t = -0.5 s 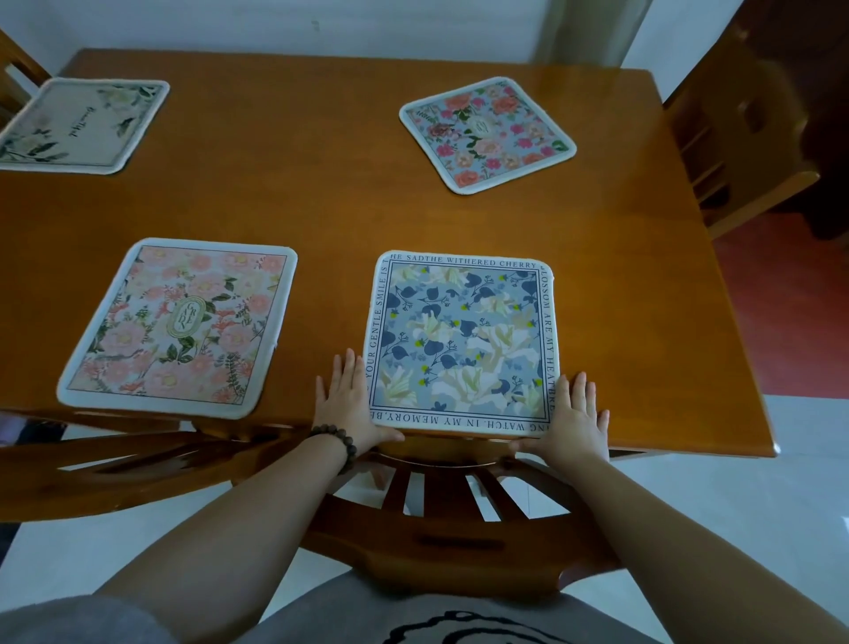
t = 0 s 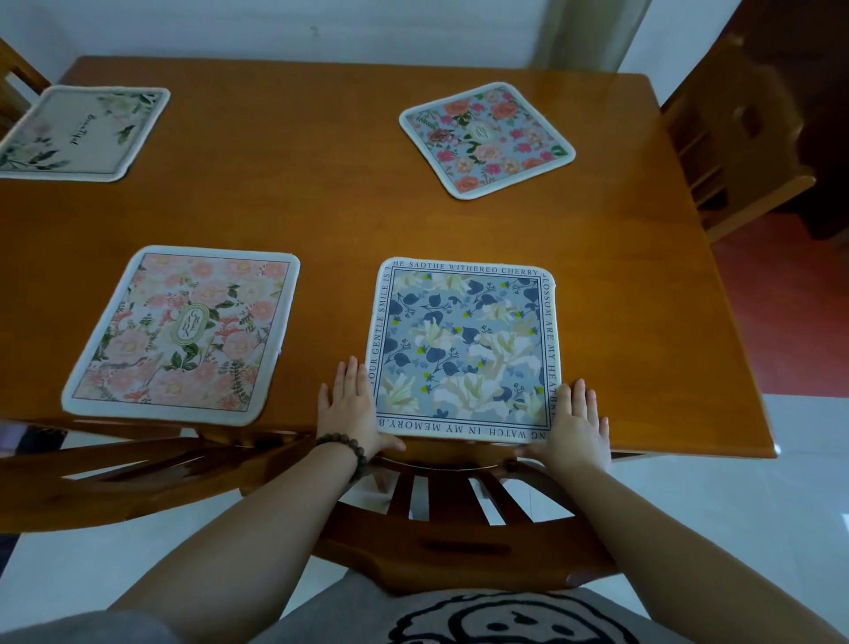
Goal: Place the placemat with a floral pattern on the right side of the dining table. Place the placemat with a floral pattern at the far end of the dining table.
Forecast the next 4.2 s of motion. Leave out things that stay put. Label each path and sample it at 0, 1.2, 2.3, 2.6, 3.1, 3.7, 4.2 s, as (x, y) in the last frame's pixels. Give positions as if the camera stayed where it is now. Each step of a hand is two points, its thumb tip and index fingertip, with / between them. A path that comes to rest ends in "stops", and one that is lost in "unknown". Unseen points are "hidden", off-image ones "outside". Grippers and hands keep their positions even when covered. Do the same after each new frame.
left hand: (409, 444)/(359, 361) (658, 376)/(627, 324) (773, 219)/(718, 196) (706, 158)/(655, 151) (629, 154)/(583, 164) (586, 124)/(553, 142) (567, 135)/(524, 139)
right hand: (509, 447)/(568, 379) (759, 409)/(791, 389) outside (783, 100)/(773, 76) (650, 107)/(630, 93) (562, 94)/(540, 88) (500, 105)/(477, 94)

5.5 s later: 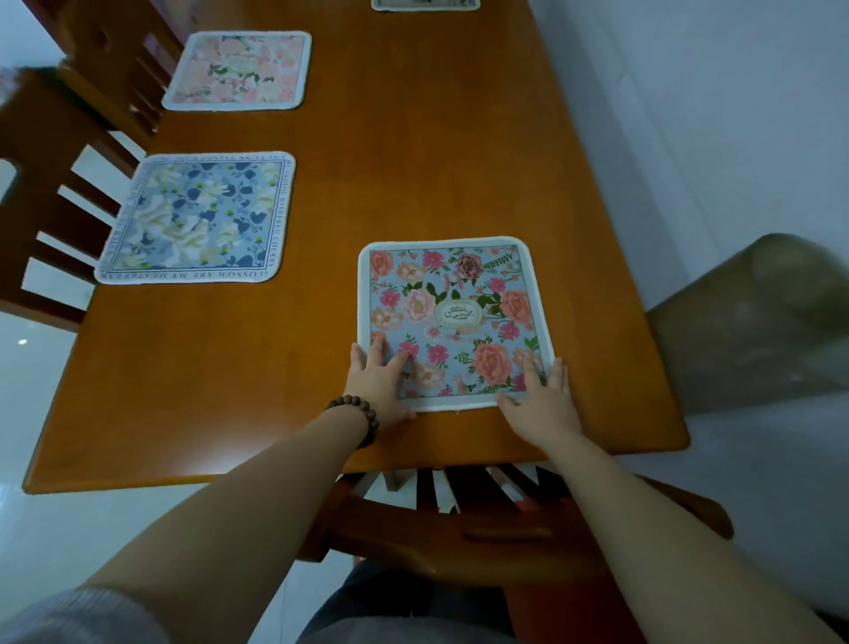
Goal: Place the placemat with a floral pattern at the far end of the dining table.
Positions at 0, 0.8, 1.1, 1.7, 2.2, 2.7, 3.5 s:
light blue placemat with pink and coral roses: (452, 321) (457, 334) (452, 313) (450, 326) (447, 326) (460, 359) (459, 362)
left hand: (416, 408)/(403, 347) (417, 415)/(400, 347) (381, 359)/(360, 314) (378, 317)/(359, 290) (423, 396)/(376, 321) (420, 451)/(384, 352) (429, 469)/(395, 369)
right hand: (498, 389)/(529, 347) (485, 290)/(490, 250) (484, 284)/(494, 247) (506, 356)/(532, 321) (487, 353)/(516, 310) (502, 412)/(535, 345) (505, 462)/(533, 367)

